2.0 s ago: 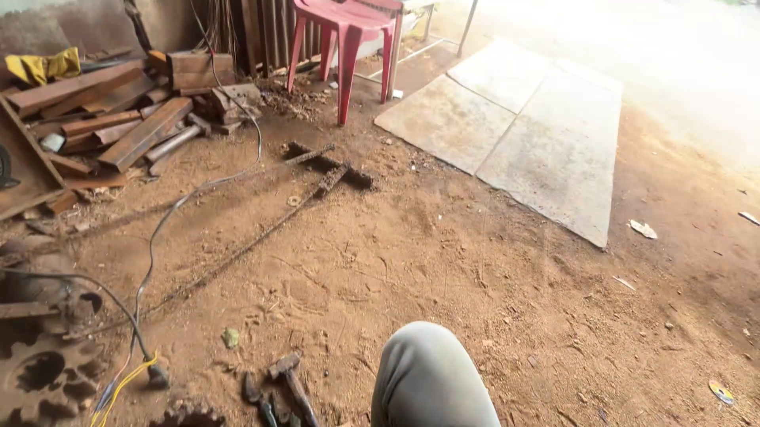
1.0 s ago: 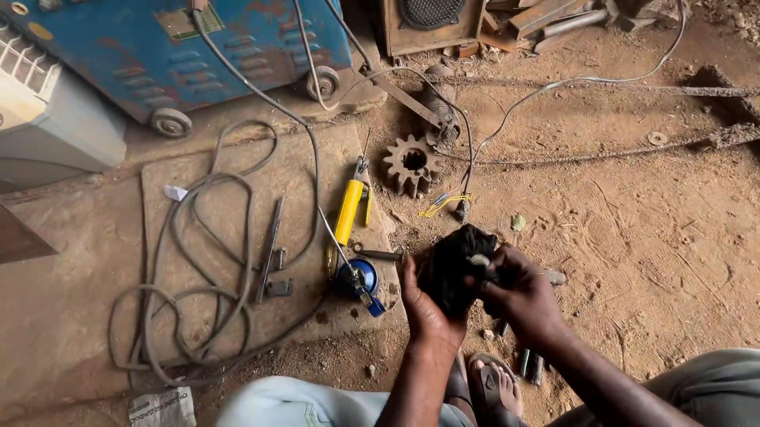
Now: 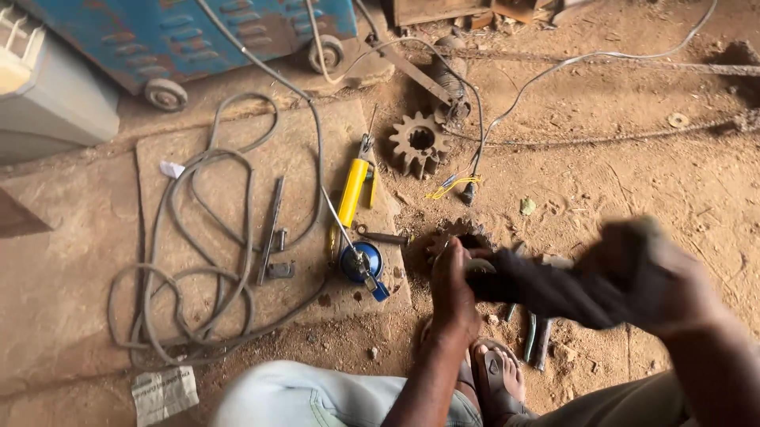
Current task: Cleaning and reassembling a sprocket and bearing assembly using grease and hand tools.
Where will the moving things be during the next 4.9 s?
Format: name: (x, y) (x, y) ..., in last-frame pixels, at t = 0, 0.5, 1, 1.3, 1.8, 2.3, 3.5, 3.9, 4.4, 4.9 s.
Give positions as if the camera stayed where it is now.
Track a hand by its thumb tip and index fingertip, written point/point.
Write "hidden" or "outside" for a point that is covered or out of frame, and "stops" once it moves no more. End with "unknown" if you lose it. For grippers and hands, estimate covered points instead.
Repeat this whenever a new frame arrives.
black cloth rag: (564, 288) (494, 268) (466, 273) (518, 328) (488, 263) (513, 244) (503, 252) (461, 255) (460, 259) (462, 268)
metal roller in U-shaped bracket: (479, 275) (470, 283) (438, 266) (452, 259) (467, 242) (456, 247) (464, 264) (441, 250) (446, 257) (451, 264)
left hand: (452, 243)/(476, 251) (445, 245)/(475, 237) (414, 235)/(435, 240) (411, 242)/(447, 241) (445, 237)/(471, 243) (424, 232)/(443, 231) (438, 245)/(457, 250) (469, 267)/(464, 243) (436, 252)/(455, 247) (427, 248)/(465, 246)
right hand: (666, 238)/(632, 285) (499, 300)/(490, 253) (465, 294)/(466, 278) (523, 309)/(498, 293) (470, 303)/(466, 274) (525, 265)/(512, 248) (524, 256)/(506, 211) (479, 249)/(468, 246) (456, 283)/(459, 241) (461, 293)/(456, 244)

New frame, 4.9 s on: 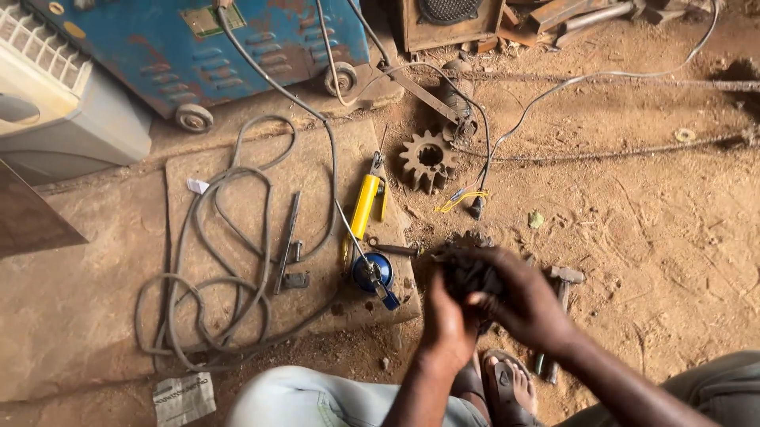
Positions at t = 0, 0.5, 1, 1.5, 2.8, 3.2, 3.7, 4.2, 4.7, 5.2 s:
black cloth rag: (471, 280) (514, 279) (518, 289) (461, 309) (467, 298) (488, 289) (476, 292) (510, 305) (534, 310) (498, 277)
metal roller in U-shaped bracket: (461, 276) (466, 283) (464, 294) (446, 275) (442, 273) (445, 276) (449, 281) (444, 287) (438, 279) (469, 294)
left hand: (437, 260)/(475, 258) (434, 258)/(460, 256) (428, 264)/(454, 277) (414, 247)/(438, 260) (415, 254)/(453, 251) (418, 257)/(459, 247) (440, 254)/(461, 261) (427, 251)/(447, 270) (406, 246)/(439, 266) (430, 254)/(470, 248)
right hand: (471, 305)/(466, 256) (564, 224)/(545, 232) (560, 260)/(513, 257) (471, 311)/(469, 290) (466, 308)/(464, 261) (502, 292)/(491, 256) (471, 317)/(451, 274) (501, 312)/(511, 270) (532, 280)/(512, 277) (546, 287)/(529, 281)

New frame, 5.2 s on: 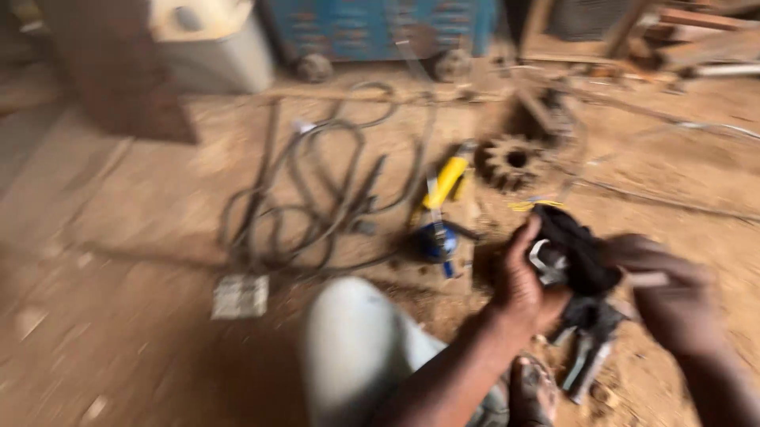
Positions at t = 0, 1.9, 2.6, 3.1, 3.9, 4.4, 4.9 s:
black cloth rag: (579, 255) (727, 183) (545, 220) (496, 221) (490, 251) (476, 235) (509, 277)
metal roller in U-shaped bracket: (547, 261) (488, 184) (455, 238) (444, 233) (425, 224) (411, 215) (354, 209)
left hand: (522, 214)/(559, 223) (467, 162)/(481, 178) (453, 214)/(461, 219) (467, 207)/(477, 203) (409, 202)/(424, 207) (395, 196)/(414, 201) (359, 202)/(355, 196)
right hand: (628, 273)/(611, 265) outside/(755, 157) (548, 203)/(543, 182) (476, 213)/(482, 205) (454, 257)/(450, 236) (422, 243)/(419, 215) (465, 261)/(466, 252)

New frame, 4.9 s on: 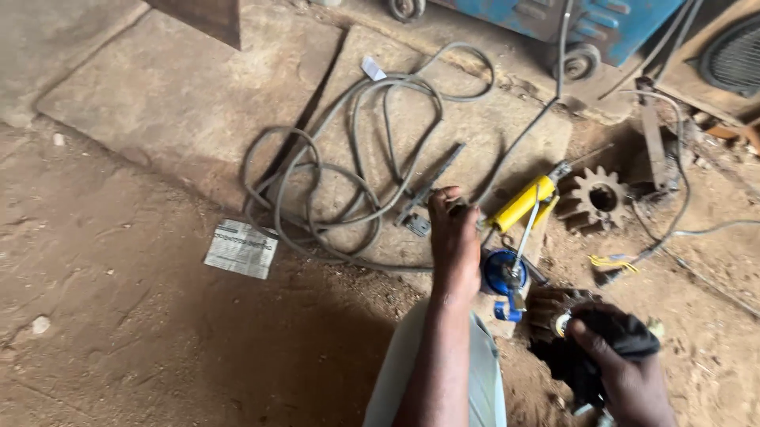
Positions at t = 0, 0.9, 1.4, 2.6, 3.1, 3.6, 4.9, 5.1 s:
black cloth rag: (600, 350) (517, 251) (390, 289) (393, 155) (393, 155) (393, 155) (393, 155) (406, 160)
metal roller in U-shaped bracket: (458, 210) (396, 206) (355, 208) (381, 209) (381, 210) (394, 222) (402, 227) (402, 227)
steel punch rod: (534, 273) (534, 273) (534, 273) (534, 273) (534, 273) (534, 273) (489, 213) (525, 228)
left hand: (472, 205)/(465, 193) (397, 179)/(396, 170) (355, 195)/(343, 186) (398, 210)/(388, 190) (407, 215)/(385, 186) (404, 205)/(393, 189) (361, 164)/(370, 160) (390, 164)/(392, 156)
right hand: (580, 330)/(578, 314) (570, 218)/(556, 208) (409, 281)/(402, 263) (659, 373)/(654, 366) (696, 399)/(691, 390) (637, 403)/(635, 401) (495, 233)/(480, 246) (402, 210)/(410, 211)

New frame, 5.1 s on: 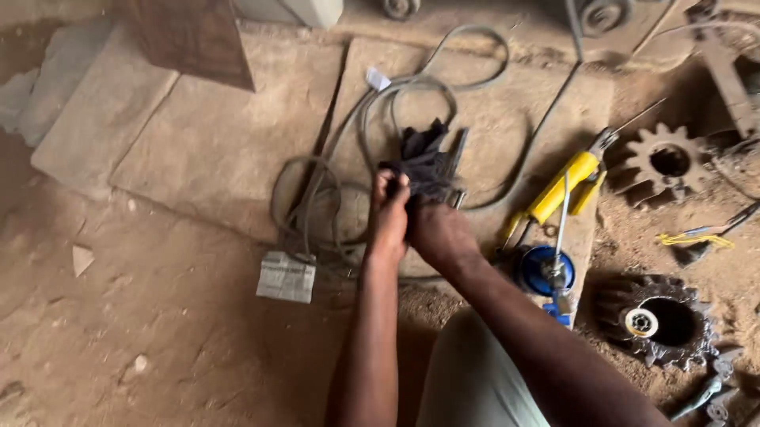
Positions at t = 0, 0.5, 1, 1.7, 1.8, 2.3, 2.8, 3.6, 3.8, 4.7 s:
black cloth rag: (420, 164) (397, 182) (415, 180) stops
steel punch rod: (542, 219) (658, 250) outside (701, 305) (697, 306) (695, 289) (695, 285) (667, 313) (664, 321) (659, 304)
metal hammer: (743, 394) (743, 394) (743, 394) outside outside outside outside outside outside outside
left hand: (396, 177)/(398, 167) (368, 191)/(366, 194) outside (736, 333)/(726, 307) (733, 334)/(722, 306) (742, 314)/(731, 296) (738, 316)/(723, 291) (694, 335)/(704, 316) (688, 345)/(690, 318) (694, 328)/(688, 305)
right hand: (416, 219)/(426, 218) (584, 307)/(584, 287) outside outside outside outside outside outside outside outside

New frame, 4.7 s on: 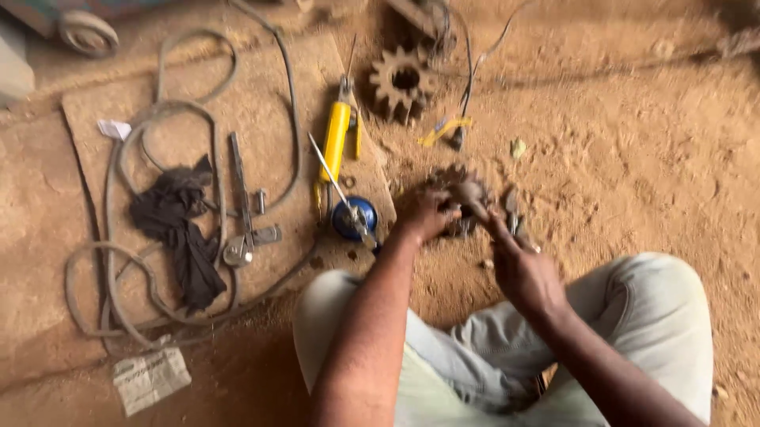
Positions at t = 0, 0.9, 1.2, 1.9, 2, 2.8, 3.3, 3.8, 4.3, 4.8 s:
steel punch rod: (446, 205) (448, 187) (485, 189) (502, 211) (509, 216) (489, 210) (456, 214) (483, 195) (453, 202) (529, 176)
small round silver bearing: hidden (476, 200) (516, 192) hidden hidden (489, 195) (448, 199) (483, 177) (444, 188) (525, 161)
metal hammer: (475, 204) (522, 214) stops
left hand: (458, 213)/(449, 199) (449, 179)/(448, 176) (473, 193)/(474, 191) (491, 230)/(479, 234) (505, 245)/(482, 251) (448, 170)/(456, 186) (399, 151)/(443, 145) (405, 154)/(447, 164) (412, 137)/(456, 158) (448, 120)/(494, 135)
right hand: (508, 251)/(507, 216) (511, 205)/(508, 191) (522, 201)/(515, 182) (521, 177)/(519, 199) (531, 185)/(517, 192) (483, 220)/(479, 225) (461, 221)/(463, 209) (474, 207)/(476, 217) (459, 206)/(457, 207) (520, 191)/(516, 178)

